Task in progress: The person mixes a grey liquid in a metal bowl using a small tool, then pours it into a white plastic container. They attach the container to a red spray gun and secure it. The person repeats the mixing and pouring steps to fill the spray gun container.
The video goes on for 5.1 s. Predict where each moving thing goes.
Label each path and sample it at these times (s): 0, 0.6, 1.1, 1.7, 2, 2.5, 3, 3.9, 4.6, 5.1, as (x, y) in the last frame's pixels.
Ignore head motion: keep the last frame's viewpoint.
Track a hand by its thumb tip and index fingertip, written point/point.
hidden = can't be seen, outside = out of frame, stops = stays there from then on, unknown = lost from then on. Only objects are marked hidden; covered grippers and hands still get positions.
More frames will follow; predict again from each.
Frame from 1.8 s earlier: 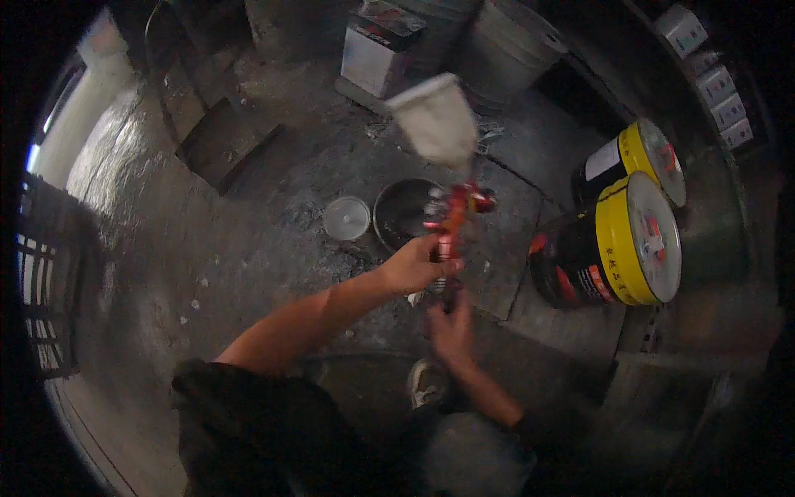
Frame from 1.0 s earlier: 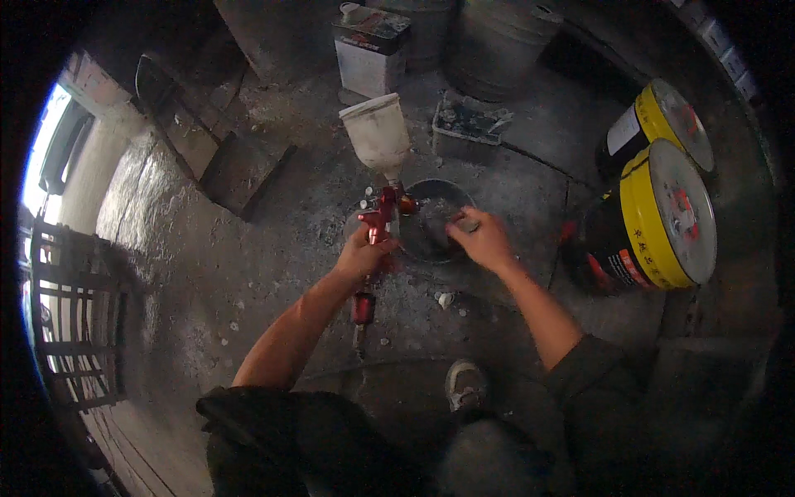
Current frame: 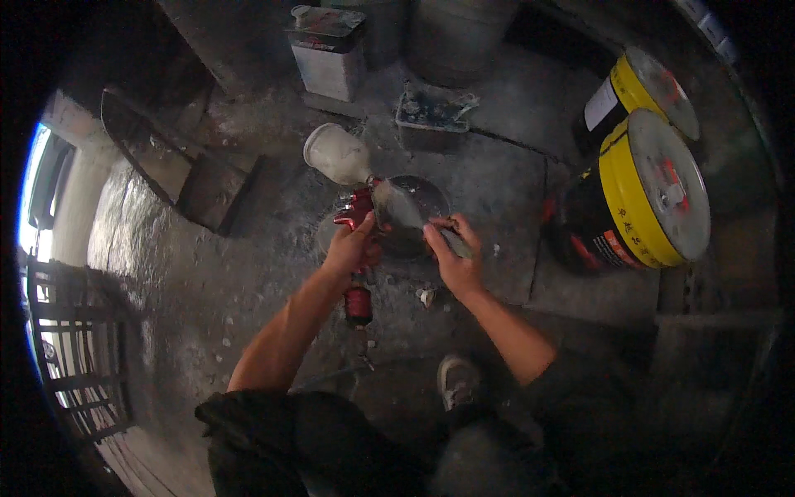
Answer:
red spray gun with white cup: (360, 203) (355, 201) (352, 210) (366, 207) (359, 205) (368, 201) (370, 184) (363, 194) (356, 195) (355, 204)
grey paint brush: (425, 221) (437, 219) (411, 198) (435, 214) (431, 205) (440, 203) (423, 216) (418, 208) (424, 218) (412, 202)
left hand: (372, 217)/(380, 229) (367, 219)/(371, 222) (368, 228)/(366, 231) (353, 214)/(360, 228) (337, 206)/(361, 221) (351, 206)/(369, 221) (370, 235)/(361, 208) (354, 239)/(350, 214) (350, 226)/(339, 226) (354, 233)/(344, 229)
right hand: (428, 226)/(431, 223) (431, 225)/(440, 220) (435, 190)/(435, 198) (430, 220)/(439, 214) (431, 199)/(436, 205) (444, 190)/(448, 194) (429, 219)/(437, 214) (422, 217)/(429, 212) (425, 226)/(431, 216) (422, 211)/(424, 204)

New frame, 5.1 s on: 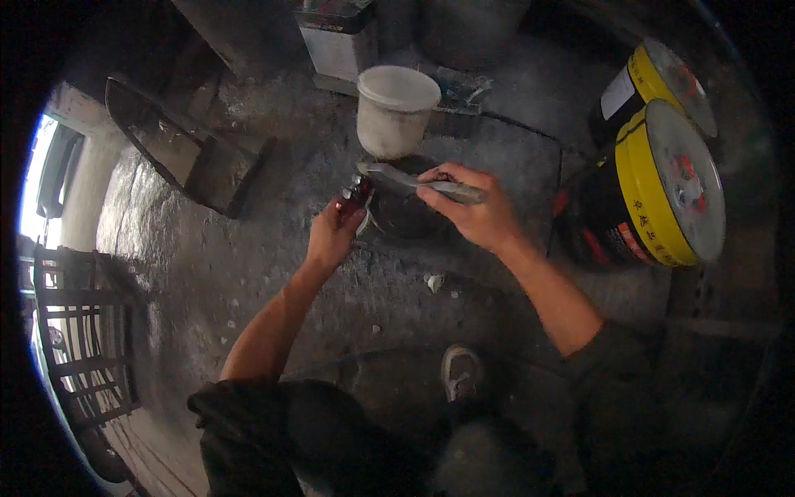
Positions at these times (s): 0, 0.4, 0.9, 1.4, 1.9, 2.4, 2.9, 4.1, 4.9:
red spray gun with white cup: (363, 184) (356, 179) (358, 195) (381, 219) (370, 240) (375, 245) (383, 252) (338, 193) (334, 188)
grey paint brush: (420, 183) (438, 196) (430, 178) (454, 174) (431, 184) (449, 177) (404, 179) (450, 175) (448, 192)
left hand: (361, 214)/(352, 209) (356, 219)/(357, 213) (354, 231)/(361, 211) (342, 232)/(352, 221) (342, 239)/(342, 233) (344, 236)/(351, 229) (356, 237)/(357, 234) (342, 201)/(345, 218) (338, 222)/(330, 235)
right hand: (430, 192)/(433, 185) (439, 202)/(451, 189) (457, 158)/(452, 165) (442, 174)/(451, 168) (442, 172)/(443, 180) (437, 165)/(447, 168) (396, 141)/(413, 152) (462, 158)/(462, 168) (444, 186)/(452, 189)

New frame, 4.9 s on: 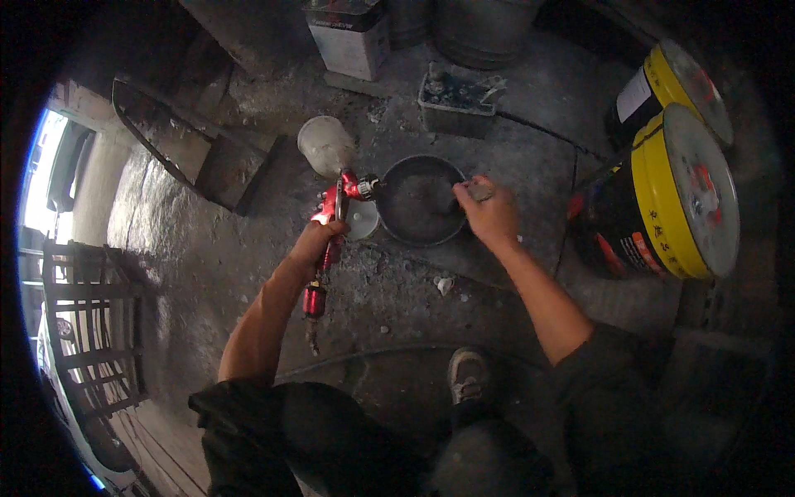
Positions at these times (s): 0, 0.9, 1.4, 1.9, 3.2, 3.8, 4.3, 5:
red spray gun with white cup: (342, 190) (346, 218) (346, 237) (359, 250) (333, 226) (338, 223) (346, 207) (285, 215)
grey paint brush: (457, 195) (440, 193) (435, 204) (423, 167) (433, 218) (430, 170) (442, 144) (441, 185)
left hand: (345, 224)/(338, 237) (338, 228)/(328, 249) (322, 229)/(315, 261) (340, 242)/(322, 274) (341, 245)/(338, 257) (343, 264)/(333, 263) (325, 258)/(314, 243) (278, 254)/(269, 246)
right hand: (453, 189)/(461, 191) (442, 202)/(451, 194) (435, 208)/(443, 202) (429, 133)/(437, 142) (434, 224)/(438, 208) (439, 159)/(446, 166) (448, 115)/(453, 130) (441, 187)/(457, 186)

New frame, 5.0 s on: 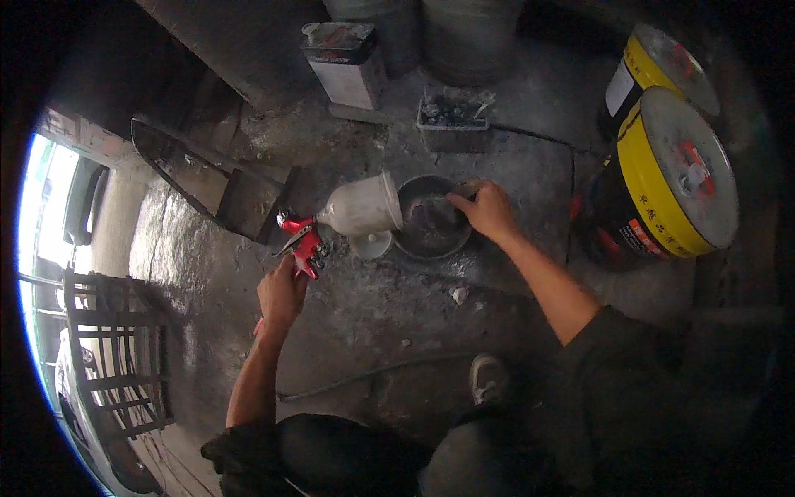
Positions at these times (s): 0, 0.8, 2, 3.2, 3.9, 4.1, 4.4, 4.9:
red spray gun with white cup: (307, 237) (321, 249) (317, 258) (342, 258) (321, 259) (316, 264) (340, 260) (337, 248)
grey paint brush: (450, 199) (437, 195) (453, 202) (416, 223) (449, 219) (435, 230) (422, 216) (418, 214)
left hand: (302, 273)/(293, 266) (318, 281)/(310, 280) (314, 287)/(304, 290) (334, 288)/(321, 289) (320, 289)/(310, 291) (319, 289)/(308, 292) (335, 290)/(324, 289) (327, 277)/(319, 279)
right hand: (449, 201)/(465, 198) (457, 188)/(455, 193) (464, 226)/(464, 220) (423, 240)/(416, 229) (459, 238)/(463, 233) (460, 228)/(470, 230) (433, 215)/(438, 213) (413, 216)/(419, 218)

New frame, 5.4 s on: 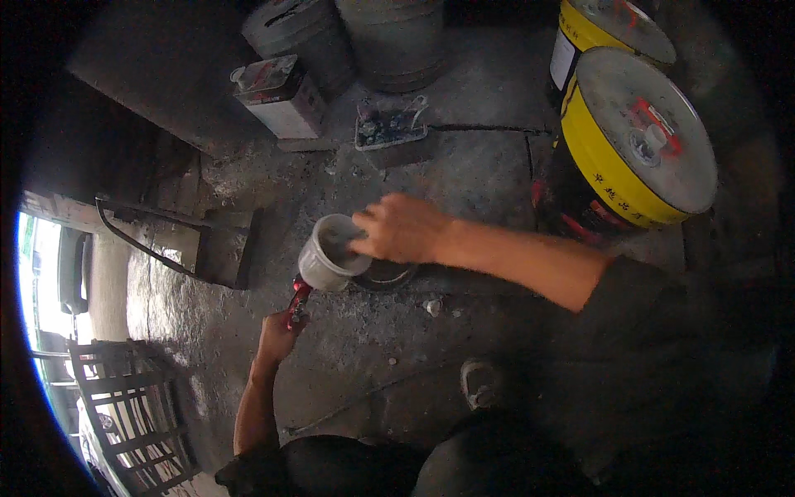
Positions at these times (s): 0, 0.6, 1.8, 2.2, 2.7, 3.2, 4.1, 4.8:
red spray gun with white cup: (302, 290) (271, 265) (318, 296) (339, 301) (302, 291) (299, 296) (307, 295) (289, 261)
grey paint brush: (345, 245) (409, 222) (435, 216) (395, 219) (427, 200) (430, 211) (364, 259) (404, 216)
left hand: (304, 318)/(295, 324) (264, 304)/(257, 295) (311, 317)/(296, 324) (327, 321)/(315, 318) (297, 311)/(281, 313) (295, 314)/(280, 318) (303, 317)/(289, 319) (277, 284)/(267, 277)
right hand: (364, 249)/(362, 238) (422, 225)/(425, 214) (441, 217)/(443, 209) (410, 220)/(405, 214) (435, 200)/(435, 196) (444, 219)/(440, 201) (364, 266)/(372, 263) (416, 207)/(426, 205)

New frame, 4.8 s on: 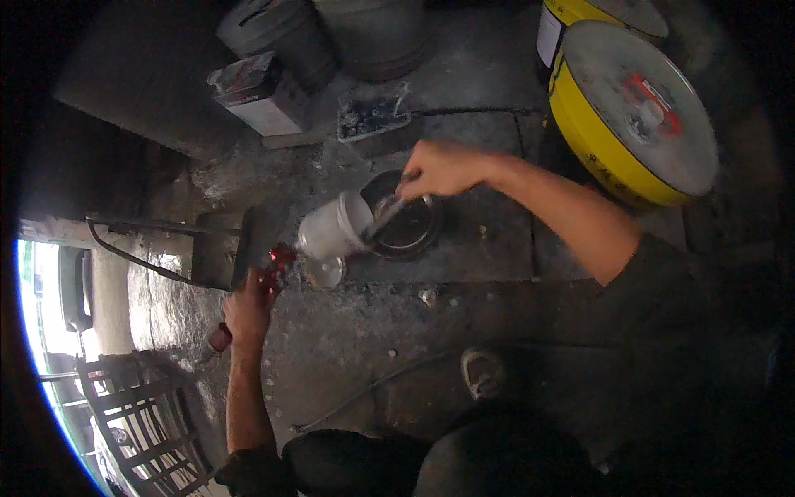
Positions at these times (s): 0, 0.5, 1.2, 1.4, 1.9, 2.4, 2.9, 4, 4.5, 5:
red spray gun with white cup: (280, 262) (276, 257) (319, 288) (323, 287) (313, 262) (307, 265) (303, 269) (294, 246) (270, 278) (295, 282)
grey paint brush: (389, 209) (417, 209) (400, 197) (409, 206) (407, 233) (413, 202) (405, 208) (352, 197) (419, 199) (400, 212)
left hand: (269, 287)/(259, 280) (260, 264)/(241, 255) (290, 282)/(277, 300) (295, 285)/(287, 311) (287, 281)/(302, 315) (307, 300)/(309, 299) (311, 295)/(316, 295) (294, 303)/(281, 289) (280, 314)/(268, 307) (297, 317)/(289, 310)
right hand: (400, 199)/(411, 196) (430, 224)/(437, 217) (416, 211)/(413, 198) (422, 219)/(420, 203) (432, 242)/(429, 228) (415, 209)/(424, 195) (403, 212)/(410, 198) (365, 155)/(368, 167) (413, 198)/(427, 198) (412, 195)/(410, 200)

